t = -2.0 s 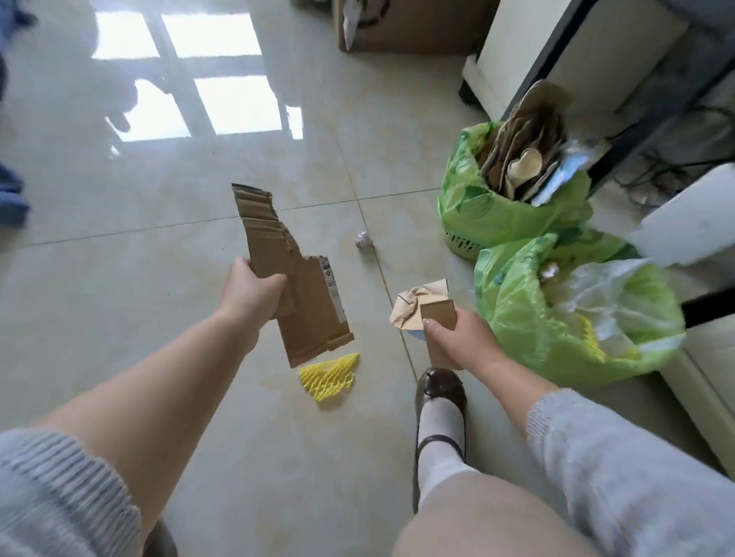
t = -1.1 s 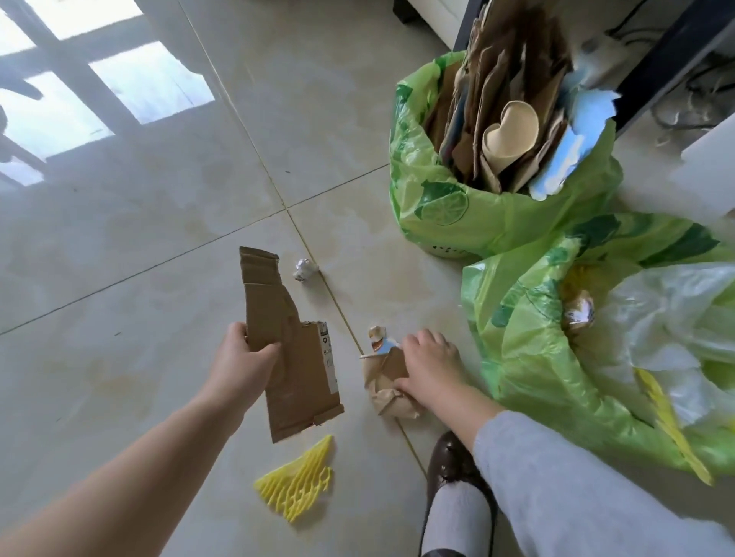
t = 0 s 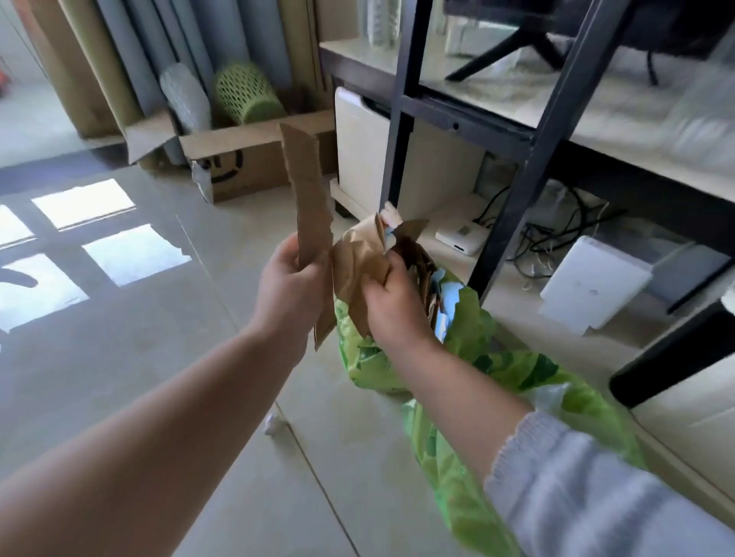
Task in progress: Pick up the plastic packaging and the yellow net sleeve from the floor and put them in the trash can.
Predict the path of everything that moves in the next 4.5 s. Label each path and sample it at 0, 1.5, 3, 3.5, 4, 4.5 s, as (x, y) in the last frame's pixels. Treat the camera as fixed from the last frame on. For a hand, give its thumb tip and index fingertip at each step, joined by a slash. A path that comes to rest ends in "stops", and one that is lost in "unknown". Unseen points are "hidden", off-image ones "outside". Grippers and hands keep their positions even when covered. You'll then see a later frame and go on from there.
large torn cardboard piece: (314, 230) (373, 273) stops
bunch of crumpled brown paper and carton scraps: (367, 258) (400, 252) stops
small crumpled white plastic packaging: (273, 425) (273, 425) (382, 421) (523, 448) (502, 444) hidden
yellow foam net sleeve: outside outside (420, 482) (539, 486) (519, 511) (543, 493)
left hand: (328, 251)/(341, 237) (345, 297)/(348, 286) (381, 434)/(388, 424) (522, 497)/(529, 452) (486, 483)/(483, 471) (545, 491)/(511, 471)
right hand: (359, 258)/(357, 253) (356, 325)/(360, 287) (421, 497)/(411, 472) (532, 521)/(535, 441) (508, 485)/(513, 431) (544, 501)/(541, 479)

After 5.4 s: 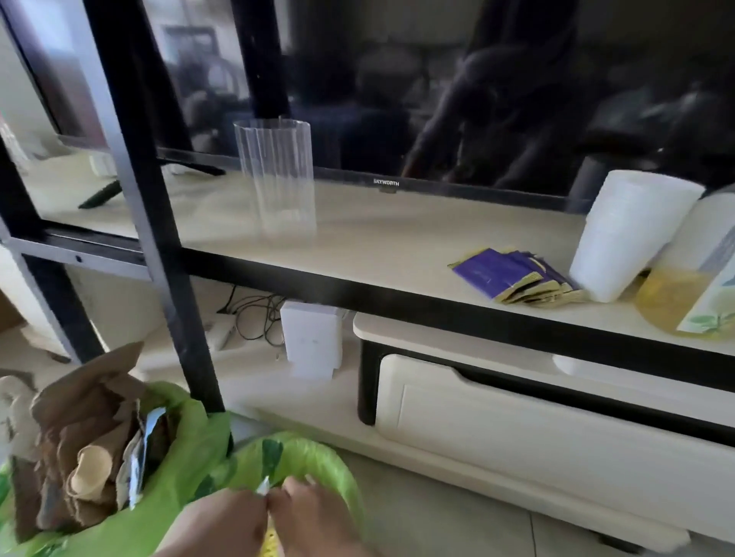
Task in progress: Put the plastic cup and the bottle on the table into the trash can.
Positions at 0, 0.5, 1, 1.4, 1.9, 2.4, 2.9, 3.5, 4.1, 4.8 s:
clear plastic cup with straw: hidden outside outside outside outside outside outside outside outside (241, 509)
clear bottle with white cap and red label: hidden outside outside outside outside outside outside outside outside (328, 461)
left hand: (269, 508)/(267, 511) (568, 506)/(579, 469) unknown
right hand: (285, 504)/(271, 514) (661, 531)/(646, 493) unknown

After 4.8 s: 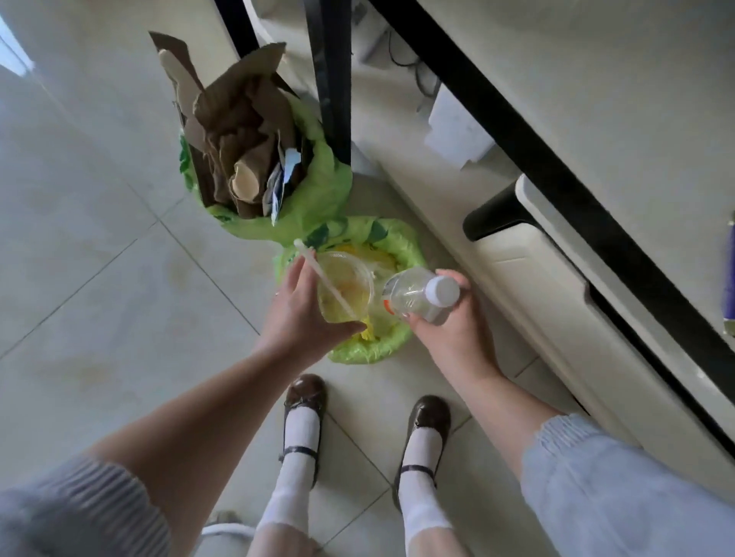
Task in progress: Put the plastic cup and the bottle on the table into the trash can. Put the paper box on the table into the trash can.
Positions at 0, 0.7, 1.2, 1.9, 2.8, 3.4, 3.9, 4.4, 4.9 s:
clear bottle with white cap and red label: (416, 295) (401, 275) stops
left hand: (365, 325)/(318, 243) (381, 319)/(337, 252) outside outside outside outside outside outside outside
right hand: (402, 317)/(434, 275) (440, 346)/(490, 318) outside outside outside outside outside outside outside

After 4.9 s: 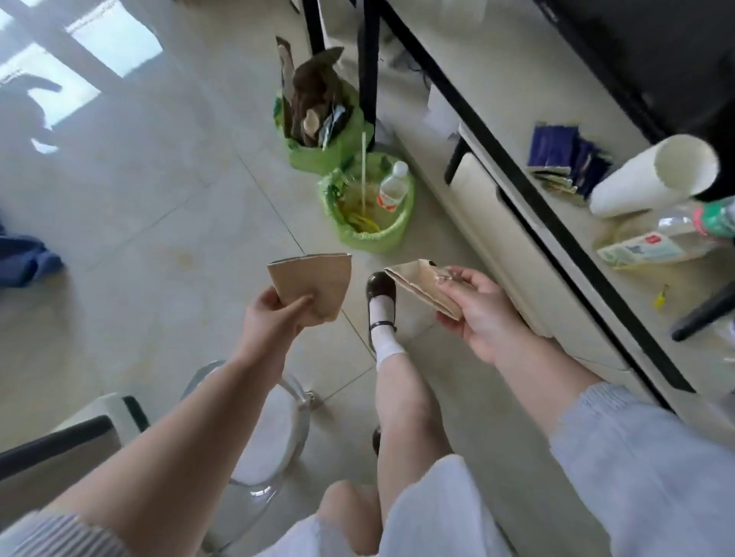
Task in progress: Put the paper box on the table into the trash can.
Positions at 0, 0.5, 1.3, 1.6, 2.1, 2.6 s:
flattened brown paper cup: (312, 286) (224, 128) (257, 74) (275, 89) (291, 93) (282, 90)
crushed folded brown paper cup: (425, 286) (335, 109) (301, 93) (303, 108) (311, 119) (305, 107)
left hand: (316, 298)/(313, 286) (216, 127)/(220, 126) (252, 75)/(259, 80) (273, 91)/(276, 101) (292, 99)/(294, 78) (277, 101)/(279, 83)
right hand: (435, 278)/(443, 272) (349, 111)/(348, 94) (301, 96)/(299, 101) (303, 114)/(296, 118) (315, 111)/(320, 117) (301, 103)/(311, 99)

